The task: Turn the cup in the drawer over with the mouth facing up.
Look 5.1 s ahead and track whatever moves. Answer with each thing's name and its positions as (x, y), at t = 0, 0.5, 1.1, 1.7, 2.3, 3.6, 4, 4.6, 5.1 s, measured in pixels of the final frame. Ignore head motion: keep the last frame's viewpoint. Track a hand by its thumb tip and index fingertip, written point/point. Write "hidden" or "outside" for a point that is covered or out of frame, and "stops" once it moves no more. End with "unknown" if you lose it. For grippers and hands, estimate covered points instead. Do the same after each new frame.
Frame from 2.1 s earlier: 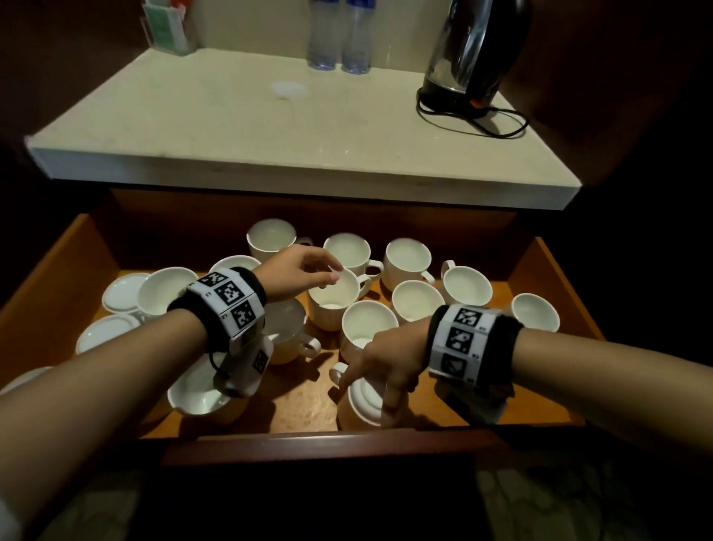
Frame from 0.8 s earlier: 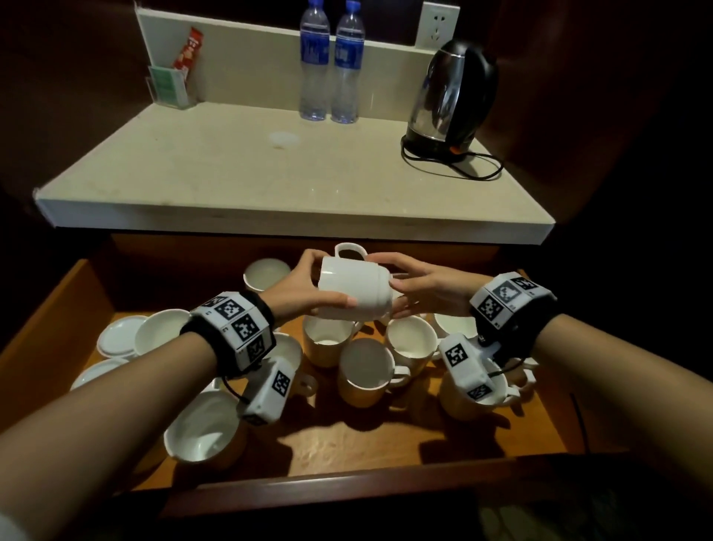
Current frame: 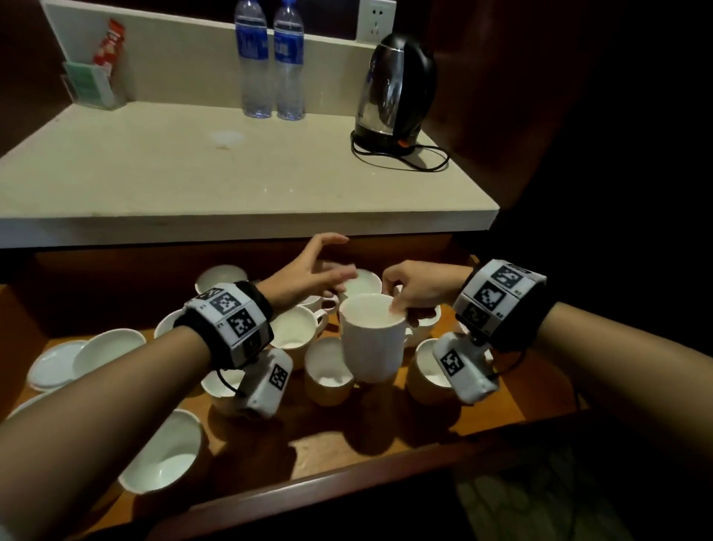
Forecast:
white mug: (373, 335) (384, 394) (380, 403) (374, 395) (374, 395) (374, 395) (374, 395) (374, 395) hidden
white mug: hidden hidden hidden (87, 474) (87, 474) (21, 324) (24, 338) (72, 429) (92, 461)
left hand: (363, 277)/(352, 242) (350, 281)/(354, 265) (314, 294)/(327, 281) (271, 281)/(289, 276) (47, 311)/(69, 312) (12, 350)/outside (33, 358)/outside outside outside
right hand: (395, 311)/(389, 303) (401, 371)/(394, 354) (394, 379)/(378, 362) (363, 353)/(365, 350) (132, 363)/(146, 353) (48, 321)/(20, 287) (7, 284)/(36, 275) (75, 387)/(64, 381) (93, 422)/(76, 419)

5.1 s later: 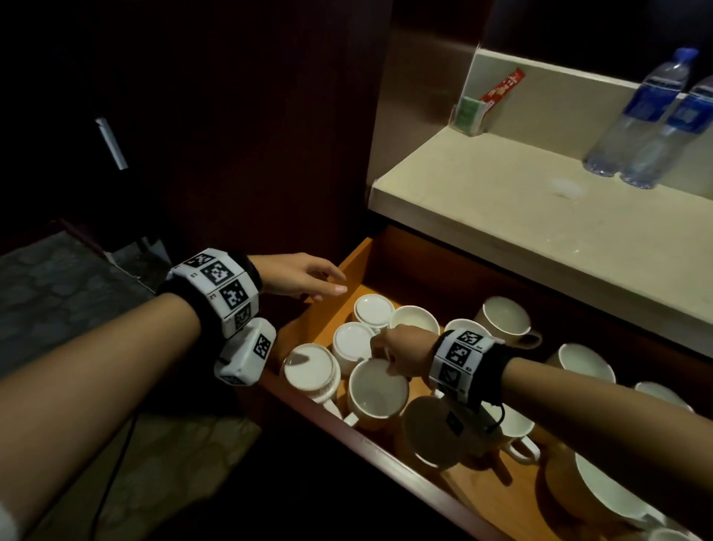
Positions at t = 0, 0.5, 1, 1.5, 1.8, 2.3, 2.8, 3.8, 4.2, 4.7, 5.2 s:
white mug: (311, 375) (300, 365) (304, 356) (347, 255) (354, 266) (339, 289) (326, 293) (310, 370) (313, 374) (320, 378) (320, 378)
left hand: (345, 292)/(346, 281) (324, 279)/(328, 271) (299, 287)/(307, 276) (331, 251)/(326, 236) (350, 247)/(342, 235) (357, 258)/(348, 273) (334, 244)/(316, 272) (312, 252)/(306, 265) (333, 245)/(327, 254) (351, 250)/(346, 260) (346, 255)/(341, 263)
right hand: (390, 368)/(376, 356) (321, 382)/(306, 339) (321, 382)/(310, 332) (366, 249)/(356, 245) (374, 246)/(359, 261) (365, 245)/(368, 270) (342, 283)/(349, 299) (320, 342)/(332, 351) (319, 350)/(340, 356) (353, 333)/(340, 315) (338, 341)/(338, 322)

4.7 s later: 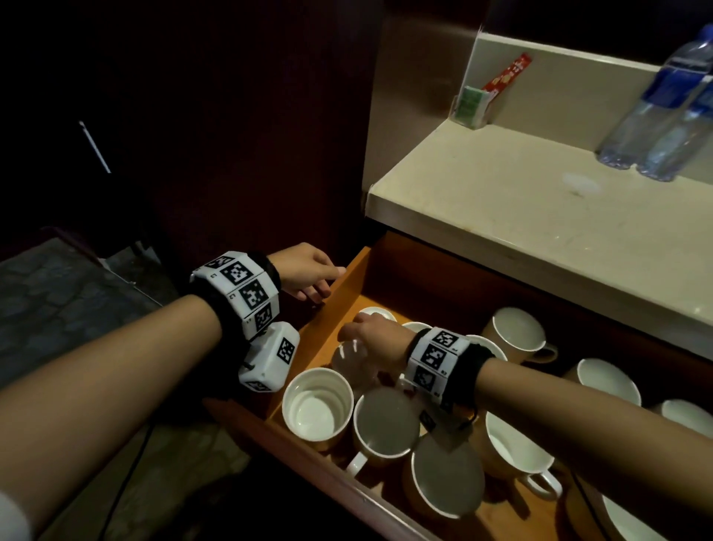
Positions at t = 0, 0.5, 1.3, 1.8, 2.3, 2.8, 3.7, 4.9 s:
small white cup: (354, 360) (353, 363) (366, 280) (358, 313) (353, 351) (353, 362) (359, 364) (359, 364)
small white cup: (377, 316) (377, 316) (377, 316) (377, 316) hidden hidden (373, 317) (405, 287)
left hand: (347, 267)/(342, 277) (341, 272)/(337, 280) (372, 294)/(370, 248) (367, 324)/(376, 261) (341, 276)/(345, 267) (344, 276)/(351, 270) (348, 278)/(353, 265) (407, 300)/(401, 256)
right hand: (352, 357)/(338, 335) (337, 364)/(337, 341) (383, 310)/(379, 264) (379, 298)/(375, 301) (368, 328)/(360, 321) (354, 337)/(358, 322) (373, 329)/(367, 291) (410, 272)/(421, 271)

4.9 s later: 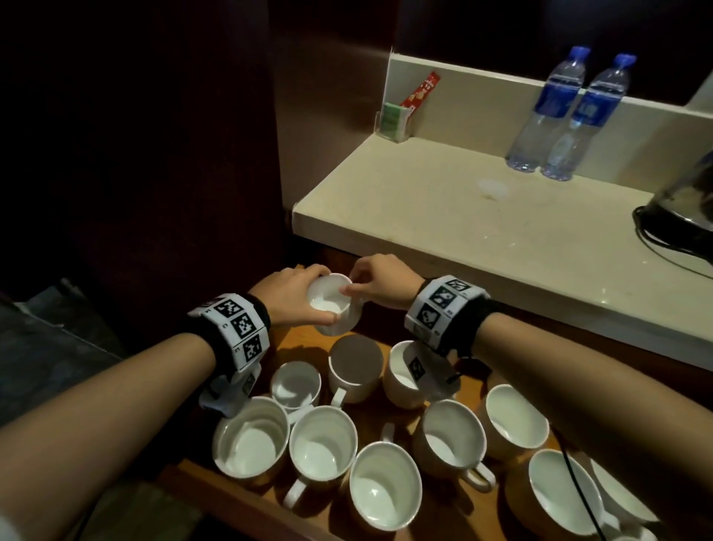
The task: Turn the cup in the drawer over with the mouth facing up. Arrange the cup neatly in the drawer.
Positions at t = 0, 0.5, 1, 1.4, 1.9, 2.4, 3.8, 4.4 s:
small white cup: (333, 302) (323, 314) (324, 335) (324, 336) (326, 338) (329, 336) (327, 320) (324, 323)
left hand: (337, 316)/(330, 272) (313, 296)/(304, 288) (297, 294)/(292, 291) (315, 294)/(309, 290) (335, 318)/(323, 319) (317, 343)/(314, 347) (305, 318)/(313, 319) (305, 318)/(312, 319)
right hand: (337, 287)/(351, 284) (343, 298)/(341, 298) (341, 330)/(342, 324) (339, 312)/(344, 312) (388, 317)/(388, 323) (361, 301)/(363, 323) (347, 292)/(347, 317) (350, 293)/(351, 323)

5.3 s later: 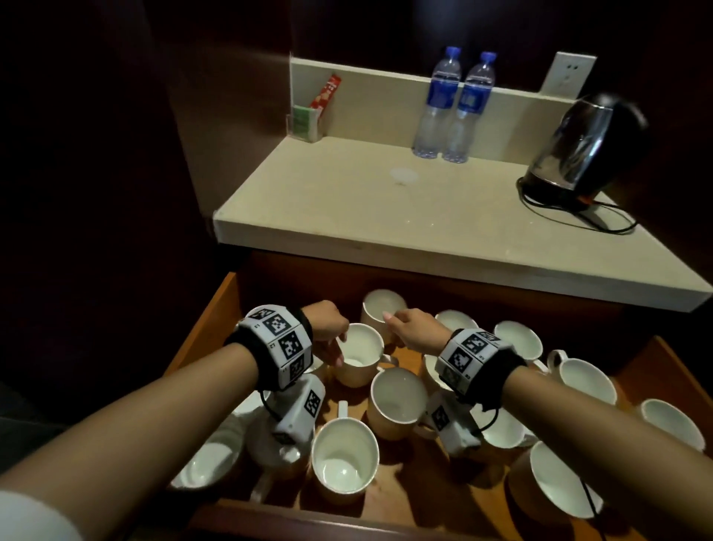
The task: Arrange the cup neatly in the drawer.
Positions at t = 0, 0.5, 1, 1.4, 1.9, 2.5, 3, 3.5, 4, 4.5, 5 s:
white mug: (358, 354) (364, 345) (365, 345) (368, 345) (375, 336) stops
white mug: (382, 311) (382, 311) (382, 311) (382, 311) (382, 311) (393, 310) (400, 314) stops
left hand: (341, 334)/(341, 345) (351, 331)/(347, 335) (349, 320)/(352, 325) (346, 317)/(352, 322) (357, 310)/(361, 313) (371, 311)/(376, 306) (376, 311)/(382, 316) (377, 312)/(382, 319) (375, 337)/(384, 336) (377, 377)/(381, 386) (379, 373)/(390, 380)
right hand: (381, 312)/(394, 336) (383, 325)/(384, 350) (382, 312)/(382, 335) (379, 310)/(382, 341) (416, 286)/(414, 303) (432, 323)/(419, 319) (428, 329)/(416, 327) (429, 320)/(421, 307) (418, 359)/(410, 365) (419, 383)/(408, 374) (427, 393)/(425, 399)

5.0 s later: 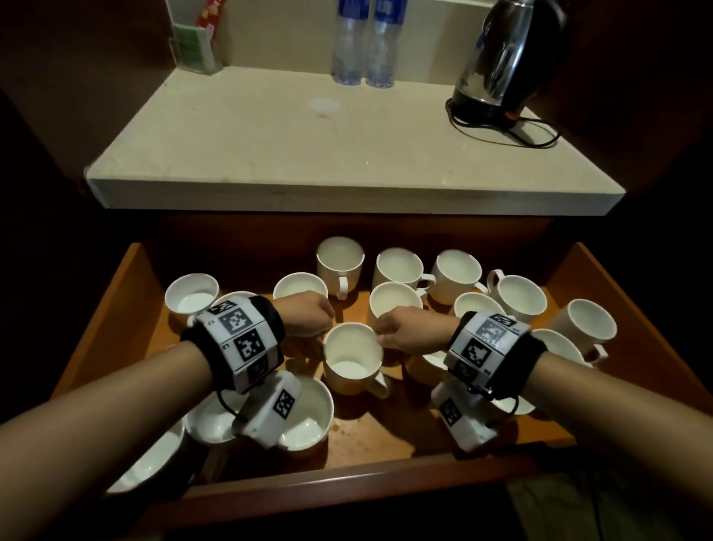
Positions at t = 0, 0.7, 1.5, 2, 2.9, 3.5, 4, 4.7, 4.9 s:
white mug: (394, 301) (394, 301) (399, 307) (399, 309) (393, 316) stops
left hand: (324, 324)/(337, 330) (329, 325)/(340, 323) (346, 335)/(353, 338) (367, 308)/(372, 312) (362, 297)/(367, 302) (365, 292)/(372, 304) (382, 278)/(390, 274) (375, 280)/(399, 277) (376, 281)/(403, 273)
right hand: (376, 334)/(375, 341) (395, 341)/(394, 356) (417, 280)/(418, 293) (433, 285)/(417, 291) (419, 326)/(415, 332) (433, 295)/(416, 293) (431, 277)/(425, 254) (444, 277)/(431, 259) (444, 276)/(430, 253)

